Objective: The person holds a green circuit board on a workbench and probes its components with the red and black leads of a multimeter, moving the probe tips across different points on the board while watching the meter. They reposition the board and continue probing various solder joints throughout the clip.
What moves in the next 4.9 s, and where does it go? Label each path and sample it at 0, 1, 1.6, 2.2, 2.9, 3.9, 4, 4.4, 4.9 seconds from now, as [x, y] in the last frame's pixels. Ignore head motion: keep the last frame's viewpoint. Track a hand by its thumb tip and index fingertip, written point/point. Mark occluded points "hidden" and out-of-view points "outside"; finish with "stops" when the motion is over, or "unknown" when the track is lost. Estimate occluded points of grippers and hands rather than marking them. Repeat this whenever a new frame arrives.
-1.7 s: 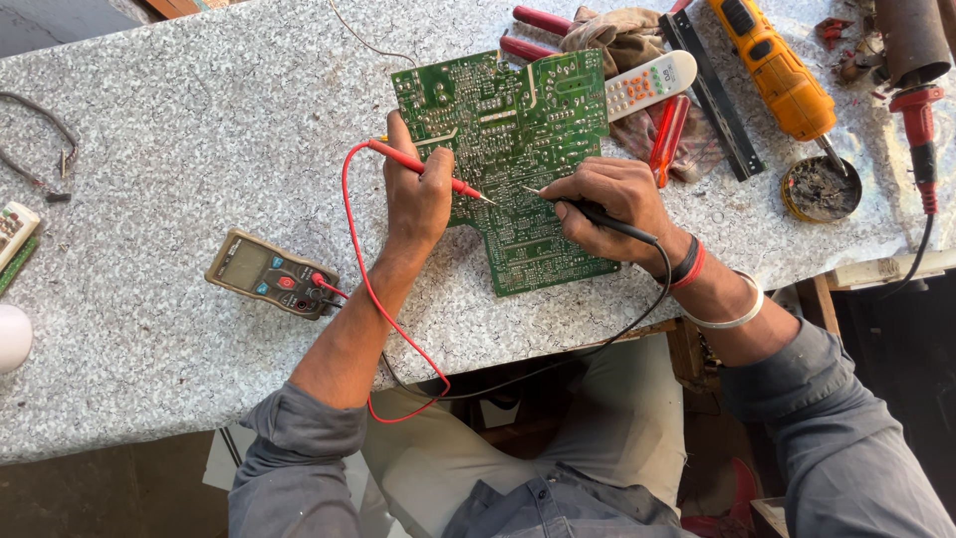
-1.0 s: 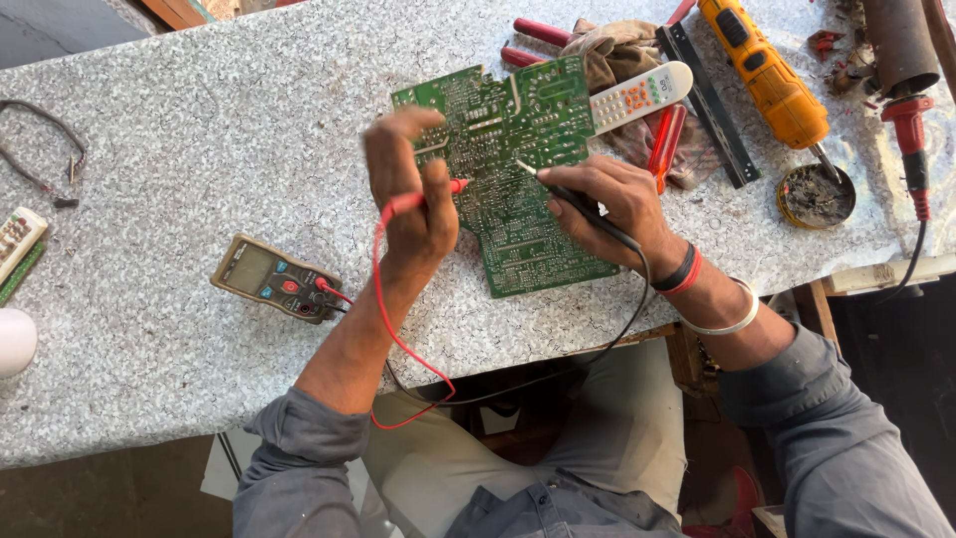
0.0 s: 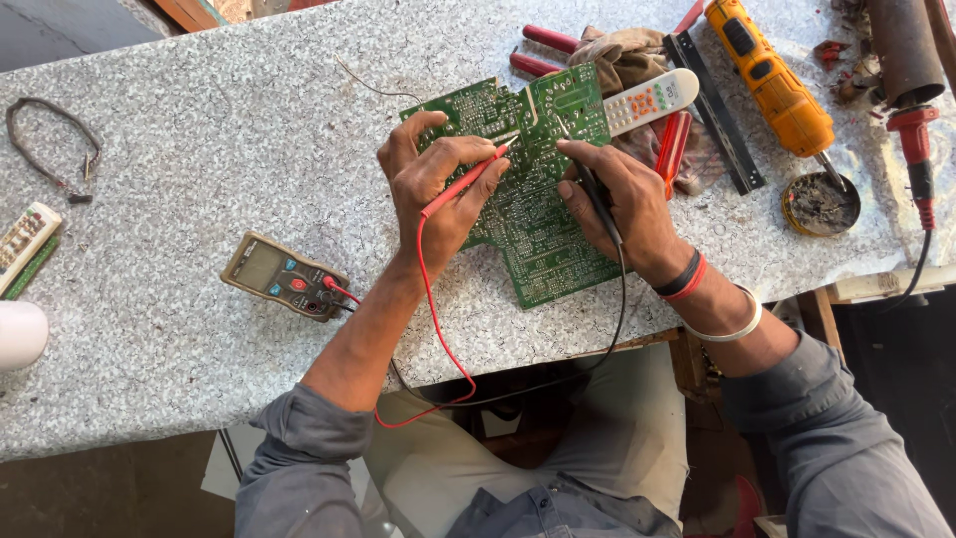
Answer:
red multimeter probe: [466, 179] [449, 161] stops
black multimeter probe: [595, 194] [592, 224] stops
left hand: [509, 165]/[493, 152] [492, 151]/[479, 141] stops
right hand: [562, 184]/[563, 142] [562, 212]/[557, 193] stops

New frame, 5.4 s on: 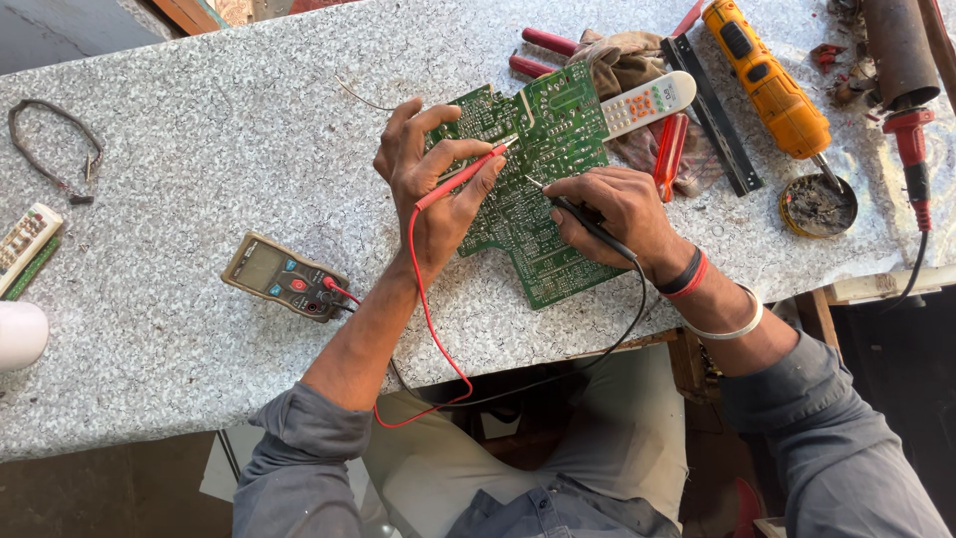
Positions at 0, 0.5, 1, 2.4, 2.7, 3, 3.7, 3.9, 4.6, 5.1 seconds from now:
left hand: [506, 167]/[488, 155] [516, 177]/[500, 166] [490, 153]/[471, 143] [495, 155]/[477, 144] stops

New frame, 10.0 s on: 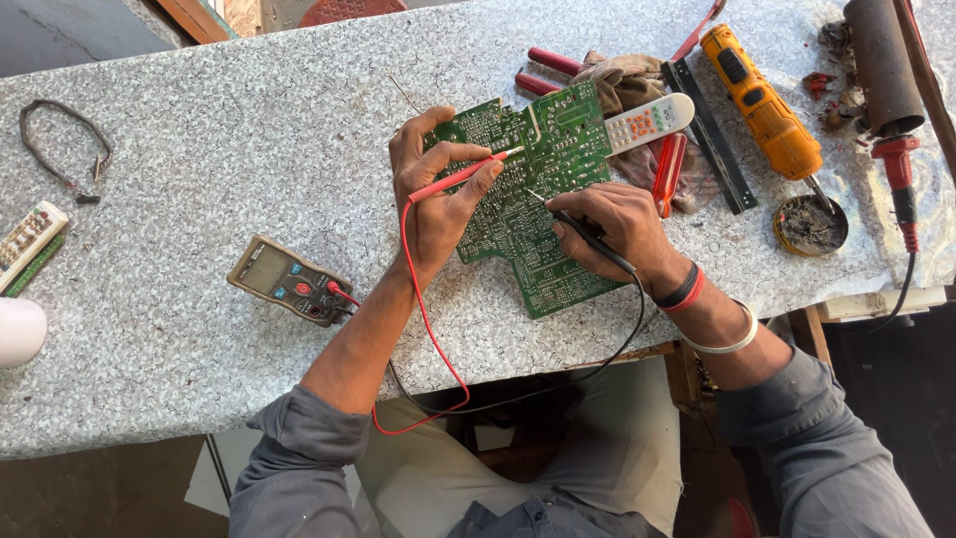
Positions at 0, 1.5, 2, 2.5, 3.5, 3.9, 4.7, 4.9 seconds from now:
red multimeter probe: [460, 175] [493, 206] stops
left hand: [503, 171]/[485, 155] [532, 200]/[521, 186] stops
right hand: [559, 227]/[556, 208] [562, 219]/[558, 188] [563, 219]/[559, 190] [563, 220]/[559, 194] stops

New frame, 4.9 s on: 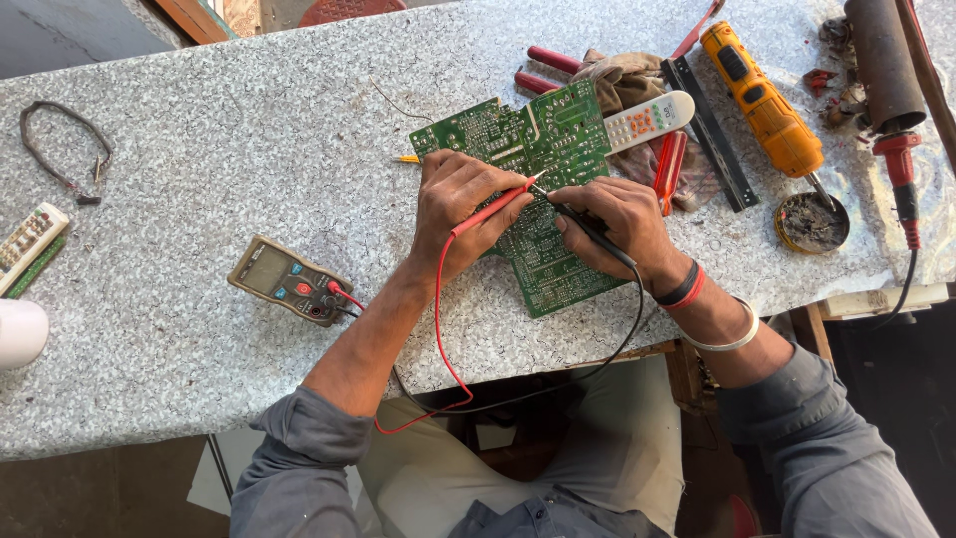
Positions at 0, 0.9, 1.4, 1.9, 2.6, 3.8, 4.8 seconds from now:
red multimeter probe: [494, 205] [495, 206] [495, 207] [494, 206] [496, 206] [505, 207] [471, 190]
black multimeter probe: [590, 232] [590, 231] [589, 232] [591, 232] [590, 231] [598, 217] [596, 212]
left hand: [532, 201]/[523, 184] [534, 199]/[524, 185] [533, 201]/[525, 185] [533, 201]/[525, 185] [533, 201]/[525, 185] [534, 202]/[529, 174] [499, 180]/[491, 163]
right hand: [563, 222]/[555, 197] [563, 222]/[557, 198] [563, 222]/[557, 199] [562, 221]/[556, 198] [562, 221]/[556, 198] [563, 206]/[567, 172] [564, 203]/[570, 161]

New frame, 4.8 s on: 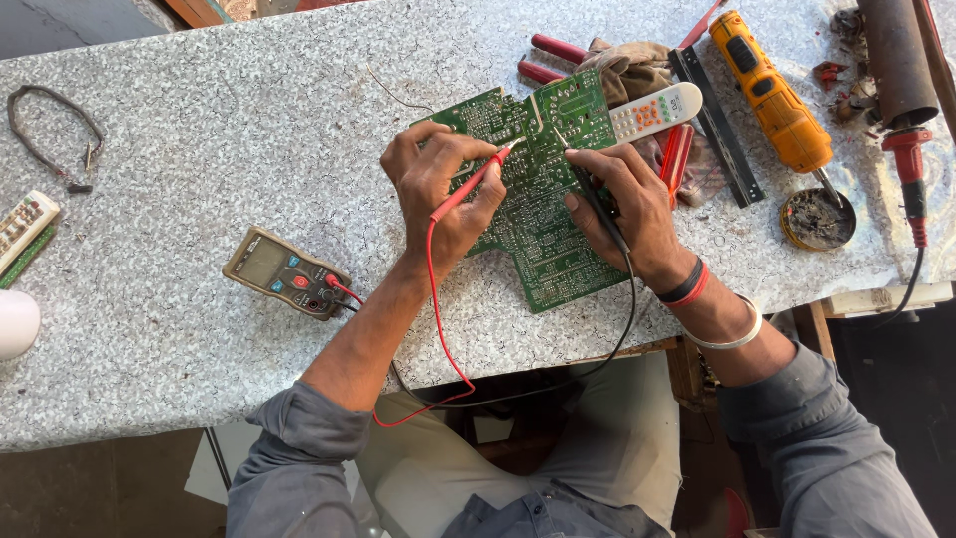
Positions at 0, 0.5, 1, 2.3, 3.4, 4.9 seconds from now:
red multimeter probe: [472, 182] [456, 164] [451, 160] [479, 183] [454, 165] [459, 167]
black multimeter probe: [599, 206] [597, 203] [597, 203] [597, 205] [602, 230] [601, 235]
left hand: [500, 172]/[493, 155] [487, 156]/[408, 92] [473, 149]/[403, 102] [506, 167]/[422, 94] [492, 154]/[484, 146] [494, 158]/[484, 149]
right hand: [567, 197]/[574, 154] [566, 197]/[574, 154] [565, 197]/[573, 154] [566, 198]/[573, 155] [571, 214]/[563, 196] [567, 220]/[561, 205]

